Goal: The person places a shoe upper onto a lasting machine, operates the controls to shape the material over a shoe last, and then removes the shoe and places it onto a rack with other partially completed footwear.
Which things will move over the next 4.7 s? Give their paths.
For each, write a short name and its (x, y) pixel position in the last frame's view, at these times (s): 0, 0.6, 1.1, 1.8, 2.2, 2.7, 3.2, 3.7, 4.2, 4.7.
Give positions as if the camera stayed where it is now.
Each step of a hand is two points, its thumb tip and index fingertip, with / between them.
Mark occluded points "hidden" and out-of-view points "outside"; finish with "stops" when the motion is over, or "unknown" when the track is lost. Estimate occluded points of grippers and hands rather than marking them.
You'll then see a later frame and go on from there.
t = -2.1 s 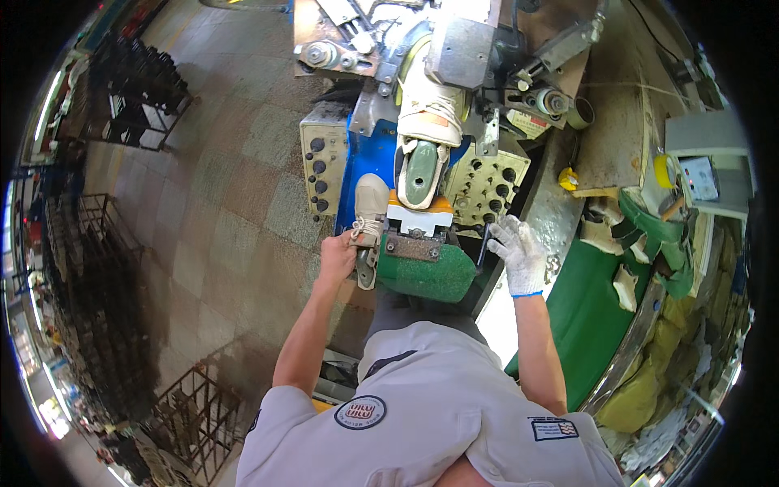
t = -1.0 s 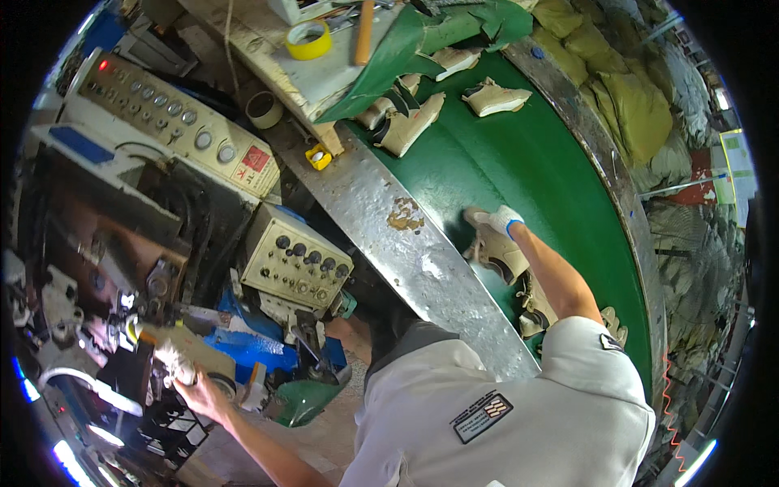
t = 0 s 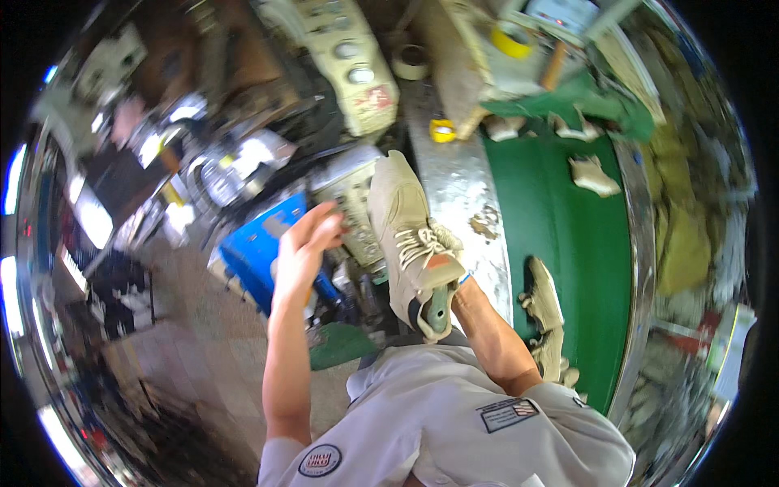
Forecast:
beige sneaker on a last: hidden hidden hidden hidden (307, 279) (226, 337) (533, 271) (585, 316) stops
beige sneaker on a last: (411, 243) (244, 238) (239, 227) (245, 225) (245, 225) (245, 225) (239, 250) hidden hidden hidden
beige sneaker on a last: (594, 177) (594, 177) (594, 177) (594, 177) (594, 177) (594, 177) (594, 177) (594, 177) (584, 192) (429, 239)
left hand: (331, 219)/(333, 207) (216, 228)/(208, 216) (231, 239)/(240, 225) (267, 269)/(266, 265) (324, 289)/(299, 290) (239, 359)/(231, 337) (221, 263)/(205, 256) (224, 283)/(206, 272) (215, 353)/(201, 344) (362, 197)/(365, 188)
right hand: (433, 225)/(418, 222) (260, 210)/(261, 191) (257, 201)/(260, 194) (312, 216)/(310, 210) (387, 234)/(373, 225) (300, 319)/(293, 266) (546, 250)/(526, 248) (589, 243)/(591, 257) (584, 191)/(582, 191) (453, 222)/(424, 212)

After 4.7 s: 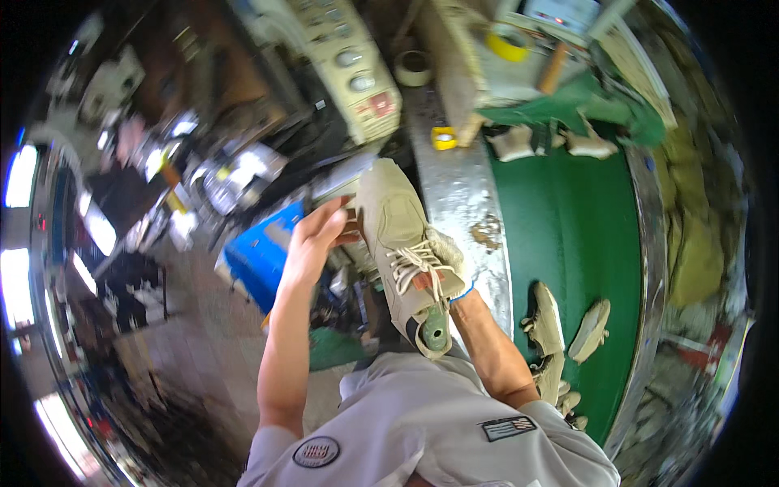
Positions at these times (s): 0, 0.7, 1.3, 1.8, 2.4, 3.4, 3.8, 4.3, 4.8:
beige sneaker on a last: hidden hidden hidden (320, 295) (313, 286) (534, 294) stops
beige sneaker on a last: (408, 253) (237, 240) (249, 236) (269, 228) (269, 228) (229, 258) (212, 264) (305, 295) (305, 295)
beige sneaker on a last: (511, 142) (511, 142) (511, 142) (511, 142) (511, 142) (511, 142) (536, 158) (478, 223) (289, 282)
left hand: (343, 213)/(349, 203) (205, 239)/(200, 226) (236, 243)/(247, 234) (333, 319)/(308, 302) (322, 312)/(308, 309) (240, 263)/(204, 255) (220, 280)/(198, 260) (292, 257)/(288, 250) (250, 259)/(248, 253)
right hand: (434, 235)/(408, 225) (243, 211)/(242, 202) (253, 212)/(255, 211) (380, 242)/(374, 234) (373, 239)/(371, 227) (522, 251)/(534, 256) (531, 150)/(538, 164) (506, 217)/(474, 208) (299, 259)/(297, 243)

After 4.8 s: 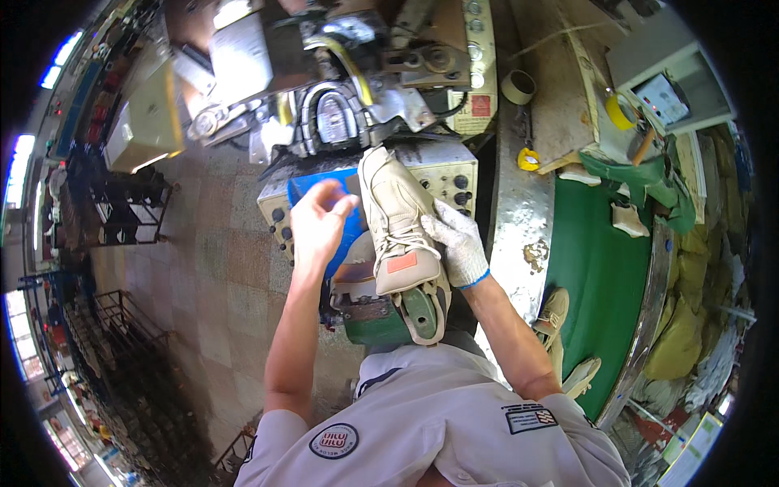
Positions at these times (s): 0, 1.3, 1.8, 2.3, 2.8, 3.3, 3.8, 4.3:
beige sneaker on a last: (402, 237) (367, 237) (365, 183) (344, 173) (349, 169) (353, 169) stops
left hand: (352, 198)/(345, 190) (349, 168)/(356, 158) (318, 148)/(322, 144) (307, 167)/(320, 163) (316, 175)/(346, 170) (317, 173)/(350, 174) (352, 256)/(334, 240) (348, 290)/(337, 273)
right hand: (427, 217)/(417, 201) (383, 214)/(382, 184) (386, 156)/(383, 140) (365, 147)/(368, 137) (368, 145)/(363, 149) (371, 150)/(367, 151) (465, 197)/(439, 185) (495, 241)/(487, 229)

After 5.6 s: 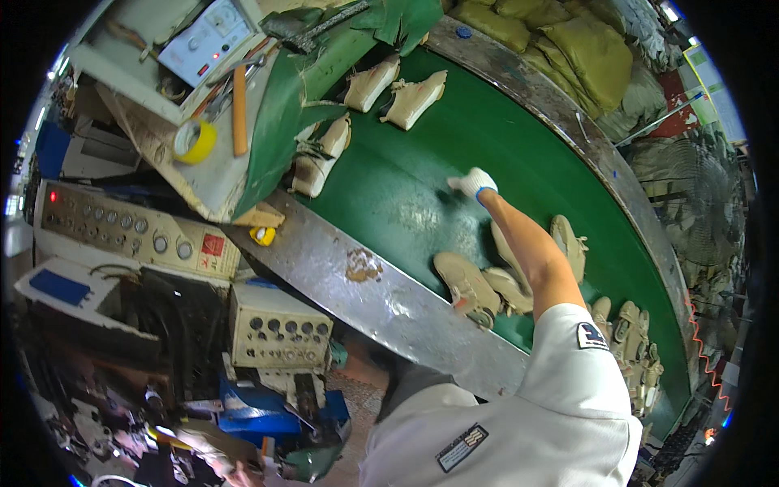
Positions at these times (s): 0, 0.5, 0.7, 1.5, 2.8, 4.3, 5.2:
beige sneaker on a last: (219, 448) (231, 447) (236, 447) (258, 445) hidden outside hidden
beige sneaker on a last: (414, 100) (421, 101) (406, 138) (238, 440) (209, 419) (229, 437) (229, 437)
left hand: (226, 454)/(209, 453) (272, 485)/(273, 482) (252, 465)/(245, 464) (222, 427)/(220, 420) (234, 425)/(240, 413) outside (261, 481)/(252, 474)
right hand: (449, 181)/(469, 182) (409, 105)/(419, 106) (421, 147)/(408, 139) (234, 415)/(228, 398) (216, 394)/(217, 388) (240, 472)/(231, 453) (355, 194)/(370, 205)

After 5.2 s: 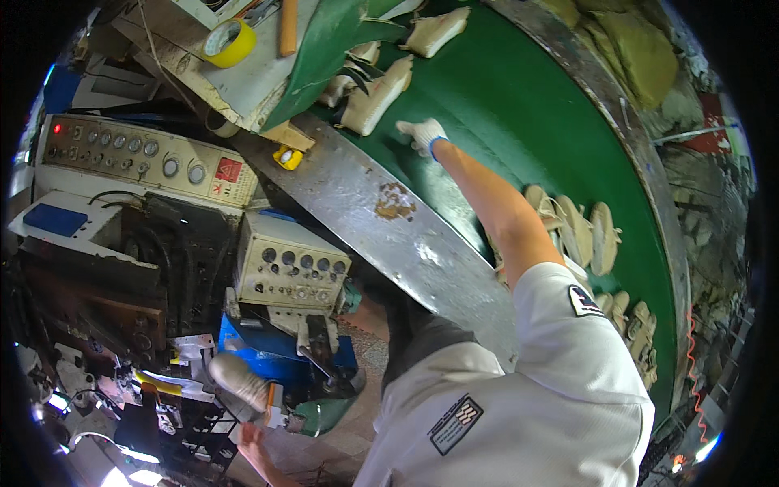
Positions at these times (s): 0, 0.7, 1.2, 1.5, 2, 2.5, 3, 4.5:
beige sneaker on a last: (243, 384) (243, 384) (243, 384) (243, 384) (271, 367) (293, 354) (311, 343) (517, 214)
beige sneaker on a last: (377, 97) (346, 254) (231, 386) (200, 391) (201, 382) (200, 385) (200, 385) (213, 400)
left hand: (257, 429)/(248, 421) (229, 361)/(229, 352) (210, 368)/(213, 364) (190, 384)/(184, 375) (215, 371)/(214, 358) (241, 374)/(248, 363) (317, 349)/(319, 350) (228, 405)/(220, 403)
right hand: (396, 124)/(410, 139) (365, 217)/(340, 228) (225, 358)/(223, 340) (192, 359)/(188, 344) (201, 345)/(202, 340) (224, 336)/(226, 329) (288, 319)/(291, 305) (452, 67)/(466, 77)

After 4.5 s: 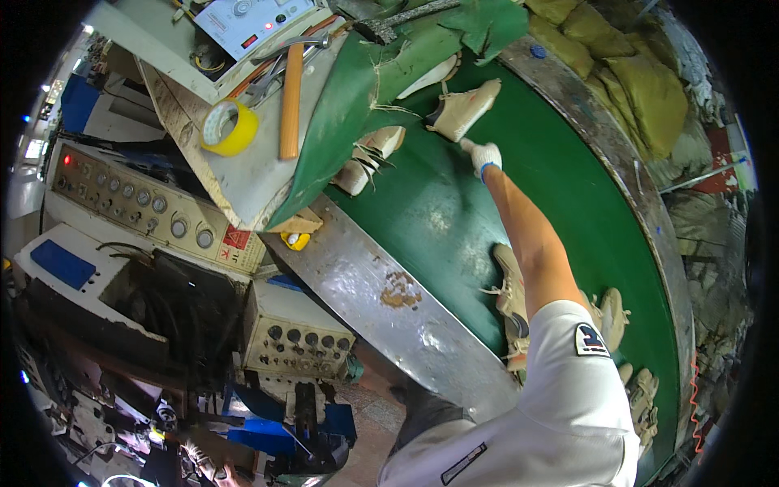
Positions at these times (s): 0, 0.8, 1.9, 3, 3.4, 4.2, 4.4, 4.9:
beige sneaker on a last: (217, 457) hidden hidden (297, 415) (295, 428) (338, 429) (477, 321) (510, 272)
beige sneaker on a last: (465, 110) (400, 304) (210, 434) (228, 400) (228, 400) (217, 472) (220, 452) (214, 455)
left hand: (230, 461)/(222, 457) (225, 430)/(223, 422) (196, 442)/(190, 431) (295, 422)/(290, 425) (292, 439)/(283, 434) (213, 482)/(205, 473) (210, 461)/(195, 466) (227, 463)/(212, 459)
right hand: (462, 140)/(476, 149) (422, 287)/(401, 291) (199, 422)/(198, 413) (314, 391)/(313, 380) (293, 416)/(293, 399) (293, 424)/(293, 392) (448, 290)/(459, 277) (381, 166)/(396, 168)

